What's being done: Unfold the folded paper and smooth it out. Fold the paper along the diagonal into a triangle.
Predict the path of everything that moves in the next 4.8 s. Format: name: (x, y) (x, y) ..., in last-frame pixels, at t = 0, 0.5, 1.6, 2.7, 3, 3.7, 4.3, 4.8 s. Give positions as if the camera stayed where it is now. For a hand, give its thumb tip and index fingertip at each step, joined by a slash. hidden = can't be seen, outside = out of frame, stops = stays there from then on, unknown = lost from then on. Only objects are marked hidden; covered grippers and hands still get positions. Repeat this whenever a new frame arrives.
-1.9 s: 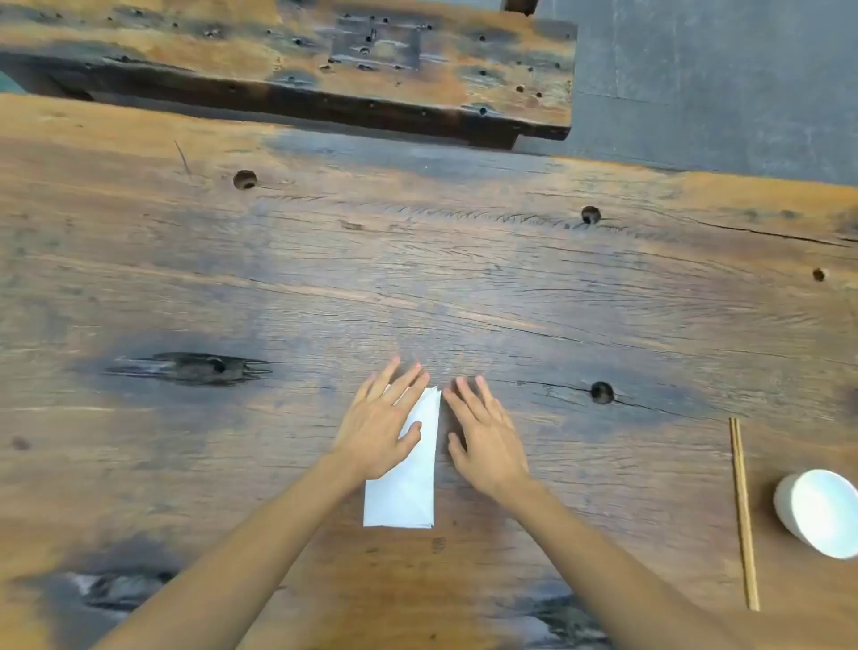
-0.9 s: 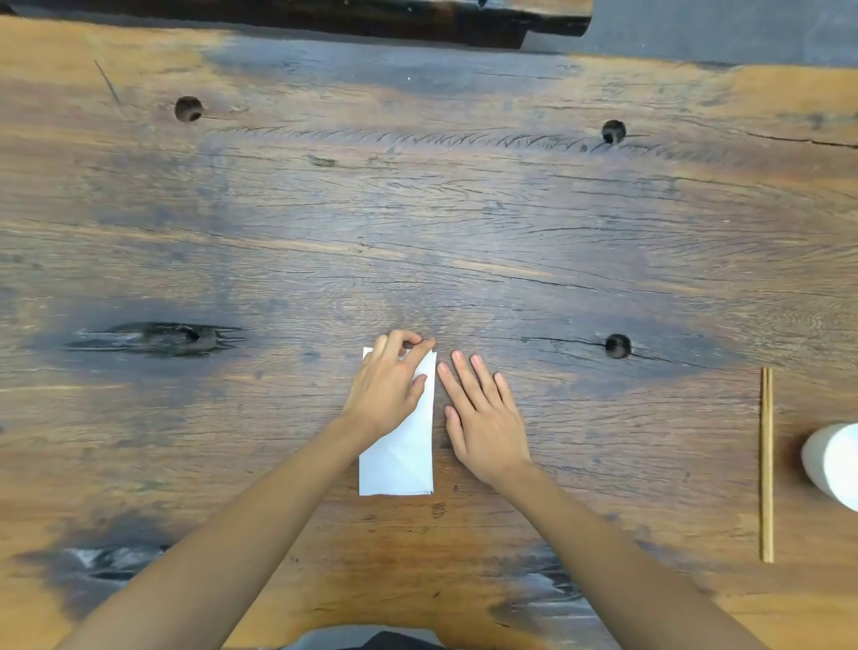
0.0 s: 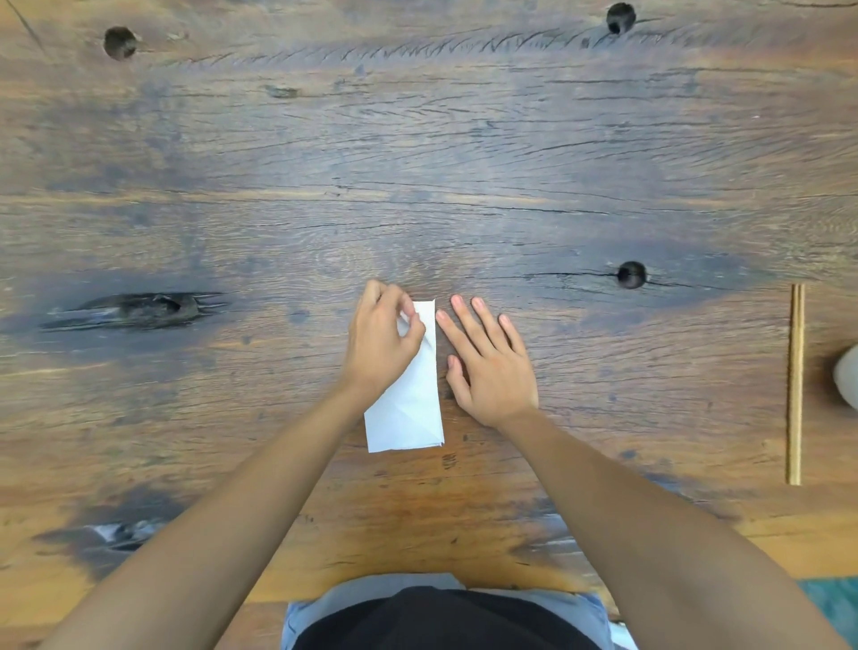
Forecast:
white paper napkin: (406, 386) (412, 378) (362, 389) (379, 375) (385, 381) (385, 381) (385, 381) (389, 374)
left hand: (411, 318)/(406, 314) (394, 313)/(399, 295) (254, 342)/(278, 325) (411, 418)/(399, 353) (404, 404)/(400, 349) (372, 393)/(338, 331) (311, 355)/(296, 312) (315, 326)/(310, 310)
right hand: (457, 356)/(448, 309) (457, 355)/(449, 310) (459, 351)/(447, 308) (457, 354)/(446, 312) (427, 347)/(432, 300) (400, 375)/(424, 316) (495, 426)/(531, 377) (479, 434)/(525, 381)

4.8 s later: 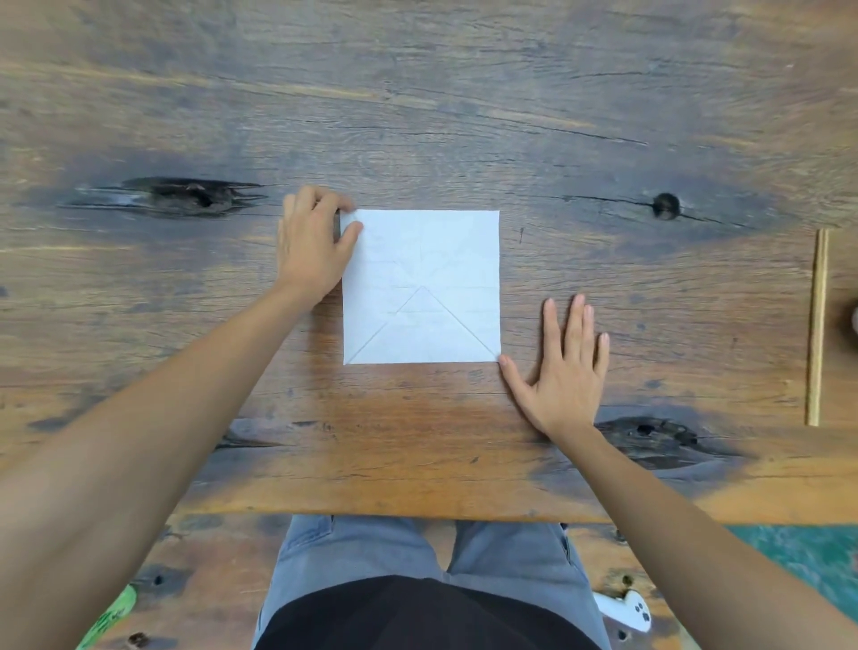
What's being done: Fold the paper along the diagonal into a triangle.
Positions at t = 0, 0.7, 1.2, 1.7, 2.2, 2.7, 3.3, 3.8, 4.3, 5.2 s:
white paper napkin: (421, 285) (462, 306) (473, 293) (483, 292) (471, 303) (450, 307) stops
left hand: (353, 224)/(348, 212) (441, 266)/(440, 255) (504, 340)/(501, 331) (496, 361)/(497, 303) (468, 371)/(485, 311) (465, 369)/(483, 311) (456, 363)/(469, 304) (390, 357)/(390, 301) (424, 367)/(386, 323) (428, 362)/(381, 322)
right hand: (507, 353)/(557, 302) (510, 353)/(558, 303) (527, 345)/(558, 302) (520, 348)/(560, 303) (510, 351)/(560, 302) (503, 352)/(558, 301) (500, 353)/(558, 301) (506, 351)/(555, 302) (418, 358)/(401, 304) (446, 308)/(443, 250)

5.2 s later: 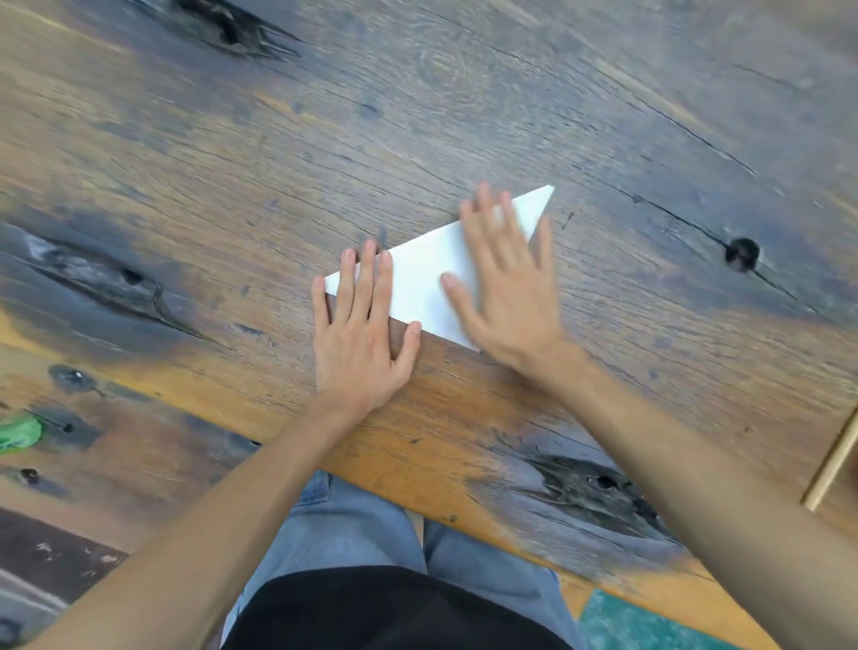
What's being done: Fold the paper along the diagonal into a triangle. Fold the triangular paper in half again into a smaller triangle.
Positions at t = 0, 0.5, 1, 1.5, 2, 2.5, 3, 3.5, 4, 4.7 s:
white paper napkin: (442, 271) (442, 271) (442, 271) (442, 278) (412, 288) (373, 274) stops
left hand: (409, 318)/(374, 253) (402, 317)/(355, 257) (399, 310)/(356, 253) (394, 313)/(358, 257) (323, 312)/(326, 275) (315, 307)/(322, 281) (310, 304)/(313, 282) (309, 304)/(313, 280) (297, 314)/(316, 285) (329, 338)/(346, 280)
right hand: (450, 264)/(475, 198) (405, 306)/(404, 245) (557, 205)/(576, 153) (520, 244)/(531, 205) (491, 252)/(485, 237) (360, 307)/(363, 286) (339, 296)/(354, 273) (327, 296)/(336, 290) (343, 298)/(346, 277) (380, 309)/(406, 260)

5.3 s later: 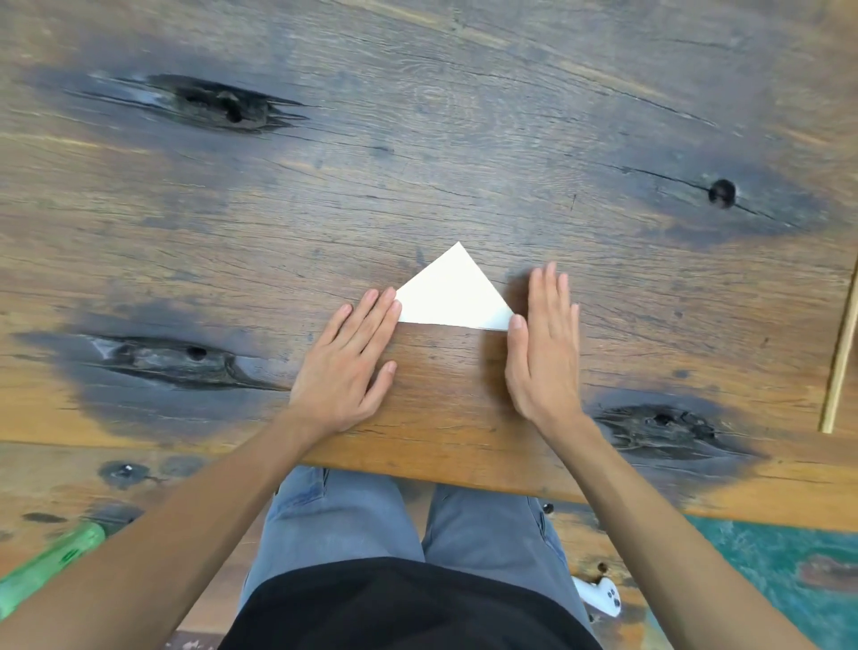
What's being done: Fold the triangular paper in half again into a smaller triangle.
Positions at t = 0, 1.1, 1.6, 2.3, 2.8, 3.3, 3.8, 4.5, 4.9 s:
white paper napkin: (453, 295) (453, 295) (453, 295) (458, 287) (456, 284) (483, 288) (544, 308) (794, 374) outside
left hand: (389, 357)/(391, 299) (385, 354)/(378, 296) (385, 354)/(378, 295) (433, 306)/(417, 261) (434, 310)/(412, 259) (467, 290)/(463, 283) (514, 288)/(509, 295) (653, 336)/(653, 335) (763, 317)/(742, 314)
right hand: (524, 314)/(541, 270) (452, 305)/(457, 257) (496, 322)/(508, 276) (484, 277)/(495, 247) (458, 270)/(467, 260) (481, 283)/(489, 273) (543, 307)/(541, 308) (741, 373)/(728, 367) (807, 400)/(794, 399)

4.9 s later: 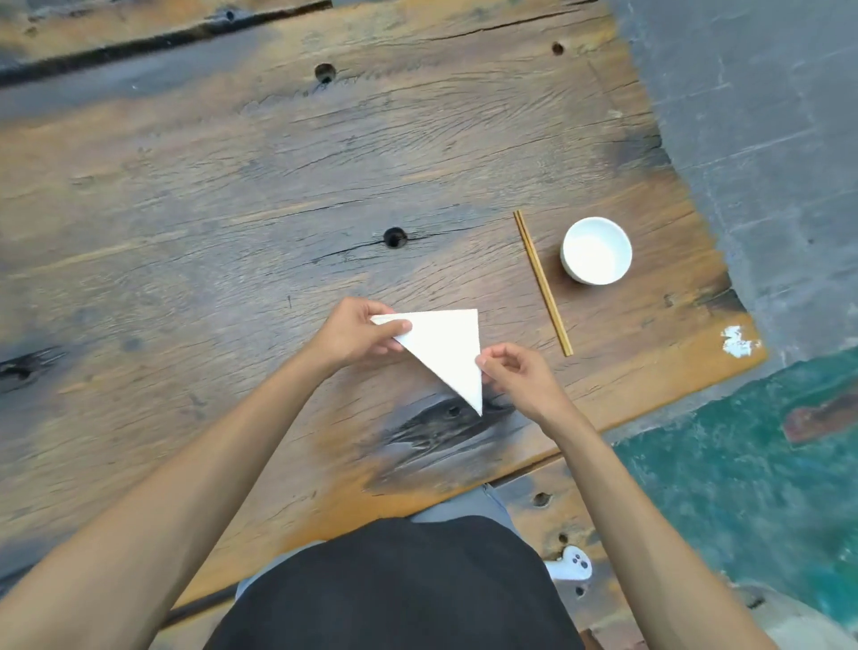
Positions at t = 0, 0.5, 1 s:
white paper napkin: (446, 346) (496, 301) (496, 292)
left hand: (407, 326)/(406, 327) (467, 264)/(461, 267) (470, 259)/(458, 249)
right hand: (481, 360)/(478, 361) (518, 322)/(516, 327) (516, 315)/(516, 329)

